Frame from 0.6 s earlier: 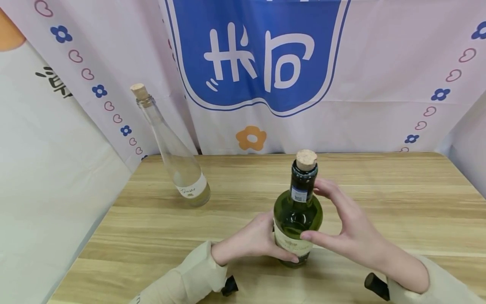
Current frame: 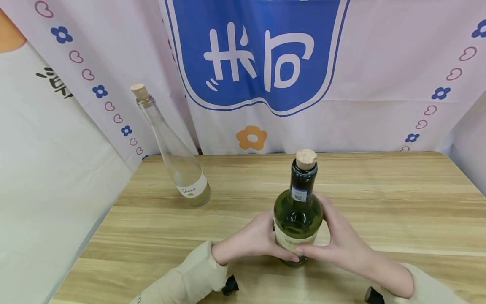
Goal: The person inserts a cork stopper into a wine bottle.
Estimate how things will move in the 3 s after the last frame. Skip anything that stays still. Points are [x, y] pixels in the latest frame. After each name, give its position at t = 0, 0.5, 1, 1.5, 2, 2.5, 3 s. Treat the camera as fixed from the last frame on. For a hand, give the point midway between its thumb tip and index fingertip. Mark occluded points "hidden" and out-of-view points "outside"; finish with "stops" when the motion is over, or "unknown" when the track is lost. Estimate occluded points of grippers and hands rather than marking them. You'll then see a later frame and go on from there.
green wine bottle with cork: [298, 218] [298, 218] [319, 202] [373, 177] [433, 162] [464, 161] hidden
left hand: [291, 235] [293, 233] [312, 219] [356, 200] [400, 188] [429, 183] unknown
right hand: [291, 220] [287, 217] [307, 204] [356, 178] [412, 156] [454, 150] unknown

